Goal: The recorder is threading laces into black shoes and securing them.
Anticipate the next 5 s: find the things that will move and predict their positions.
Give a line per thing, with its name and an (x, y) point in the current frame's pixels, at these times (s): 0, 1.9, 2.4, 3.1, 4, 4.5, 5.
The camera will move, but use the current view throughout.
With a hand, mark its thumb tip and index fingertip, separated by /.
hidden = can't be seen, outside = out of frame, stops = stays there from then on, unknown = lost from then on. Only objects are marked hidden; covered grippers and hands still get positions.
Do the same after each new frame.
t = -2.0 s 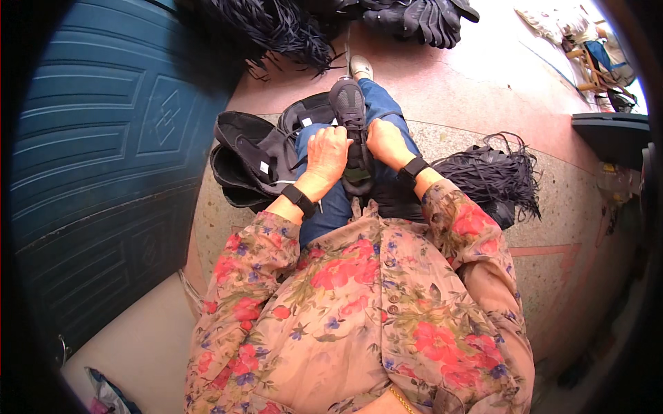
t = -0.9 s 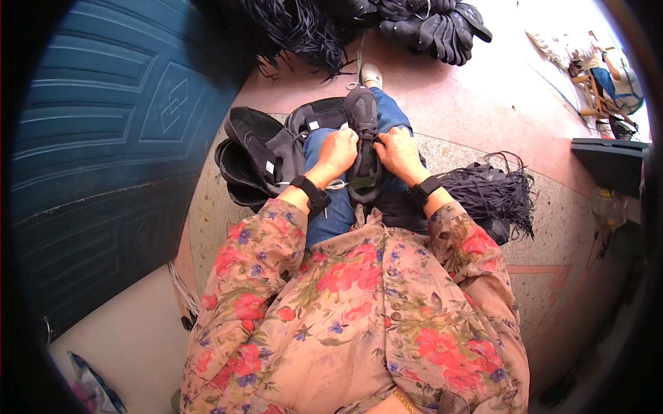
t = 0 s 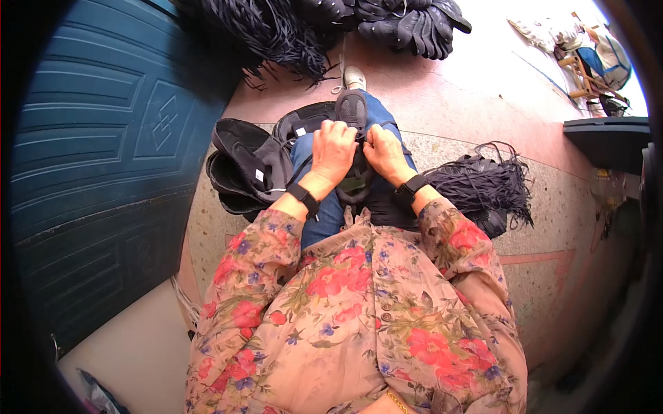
black shoelace: (358, 135) (360, 137) (342, 134) (340, 132) (360, 126) (364, 130) (363, 146)
left hand: (351, 142)/(349, 131) (338, 135)/(336, 127) (326, 139)/(324, 138) (329, 139)/(328, 135) (327, 131)/(324, 126) (345, 118)/(339, 125) (247, 78)/(264, 100)
right hand: (369, 143)/(370, 139) (423, 115)/(419, 113) (347, 149)/(346, 146) (343, 144)/(338, 142) unknown

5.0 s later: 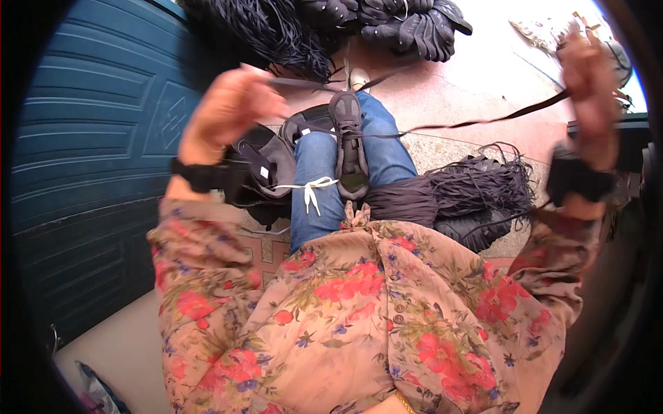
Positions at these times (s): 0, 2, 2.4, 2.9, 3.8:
black shoelace: (357, 134) (346, 135) (342, 132) (349, 133) (351, 132)
left hand: (251, 73)/(266, 94) (148, 75)/(148, 83) (91, 83)/(94, 88) (326, 136)/(327, 145) (339, 137)/(336, 140)
right hand: (573, 54)/(561, 51) (571, 109)/(563, 101) (372, 157)/(370, 154) (371, 142)/(370, 141) (368, 143)/(376, 144)

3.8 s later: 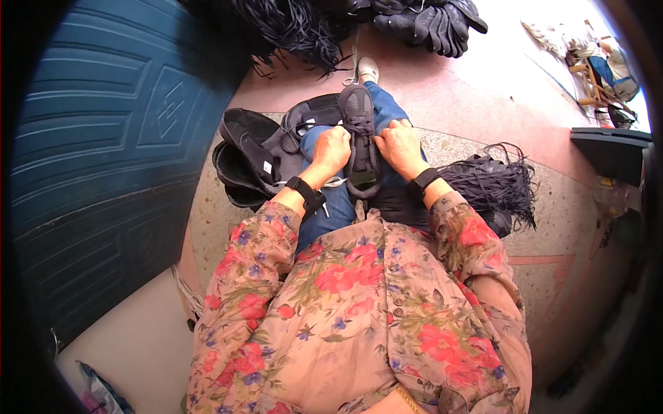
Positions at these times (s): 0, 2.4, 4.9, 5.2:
black shoelace: (360, 127) (381, 131) (383, 137) (374, 140)
left hand: (349, 131)/(344, 135) (352, 129)/(358, 123) (367, 143)/(362, 148) (303, 81)/(306, 100)

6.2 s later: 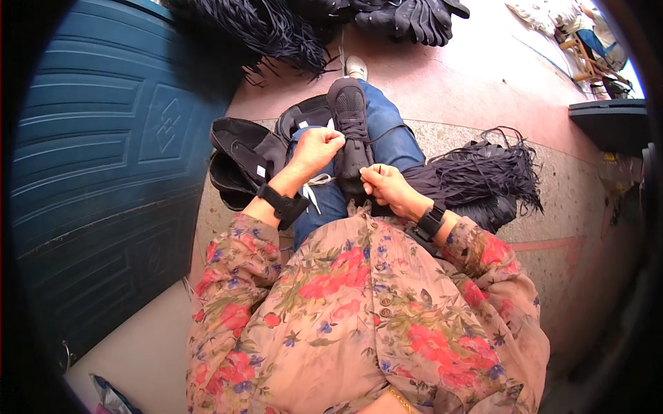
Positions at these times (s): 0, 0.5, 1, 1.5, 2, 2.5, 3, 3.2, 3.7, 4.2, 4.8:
black sneaker upper: (351, 136) (353, 131) (353, 131) (354, 133) (356, 127) (354, 133) (346, 133) (351, 121) (352, 135) stops
left hand: (342, 140)/(342, 140) (343, 141)/(340, 144) (345, 147)/(342, 151) (354, 148)/(350, 137) (360, 145)/(354, 127) (360, 158)/(354, 138) (333, 157)/(329, 162) (352, 165)/(351, 165) (355, 163)/(350, 168) (358, 166)/(356, 161) (348, 145)/(345, 143)
right hand: (363, 168)/(366, 178) (360, 171)/(364, 182) (358, 175)/(364, 180) (357, 178)/(366, 180) (369, 155)/(373, 159) (382, 140)/(381, 153) (370, 150)/(372, 150) (365, 157)/(362, 158) (368, 150)/(369, 149) (367, 151)/(360, 139) (361, 150)/(358, 145)

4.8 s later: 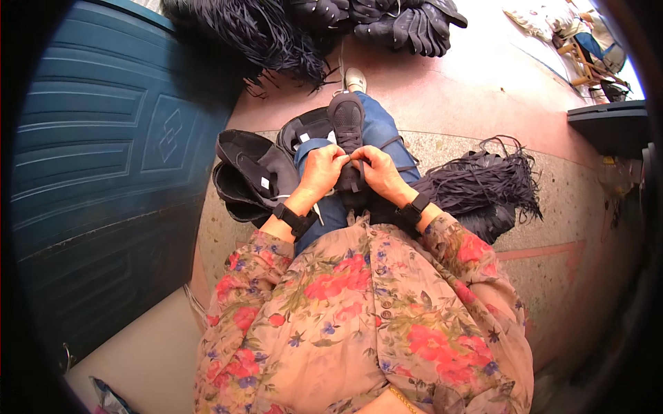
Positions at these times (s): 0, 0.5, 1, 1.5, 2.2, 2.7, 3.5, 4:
black shoelace: (349, 150) (354, 157) (348, 164) (353, 157) (352, 151) stops
left hand: (346, 157)/(343, 155) (127, 182)/(131, 195) (113, 192)/(114, 190) (336, 175)/(338, 172) (331, 161)/(331, 162) (338, 156)/(338, 158) (338, 166)/(336, 161) (341, 163)/(337, 155)
right hand: (359, 162)/(356, 158) (529, 195)/(528, 196) (550, 202)/(544, 196) (375, 176)/(372, 172) (375, 163)/(374, 163) (374, 159)/(376, 157) stops

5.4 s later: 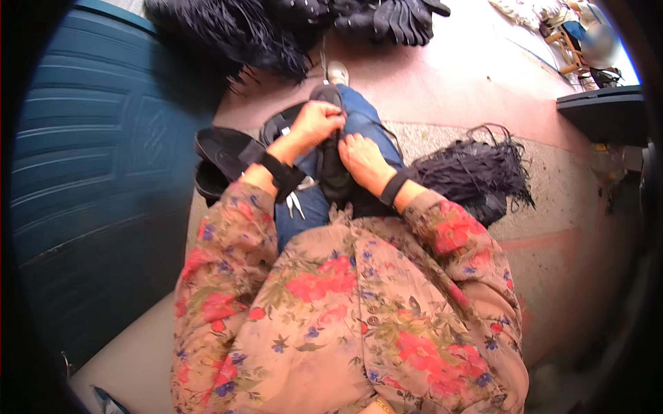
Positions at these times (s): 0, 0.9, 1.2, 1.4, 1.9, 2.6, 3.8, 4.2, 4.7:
black shoelace: (337, 134) (351, 143) (360, 146) (350, 147) (334, 139) (339, 138) (332, 141) stops
left hand: (344, 116)/(344, 121) (370, 129)/(369, 124) (358, 124)/(358, 119) (314, 135)/(321, 129) (315, 144)/(312, 142) (324, 150)/(324, 147) (217, 91)/(219, 97) (268, 136)/(271, 142) (312, 161)/(316, 164)
right hand: (345, 152)/(346, 148) (449, 131)/(443, 125) (615, 181)/(606, 161) (615, 172)/(606, 155) (334, 160)/(332, 158) (339, 156)/(342, 152) (533, 55)/(533, 70) (367, 162)/(366, 162) (359, 152)/(360, 154)

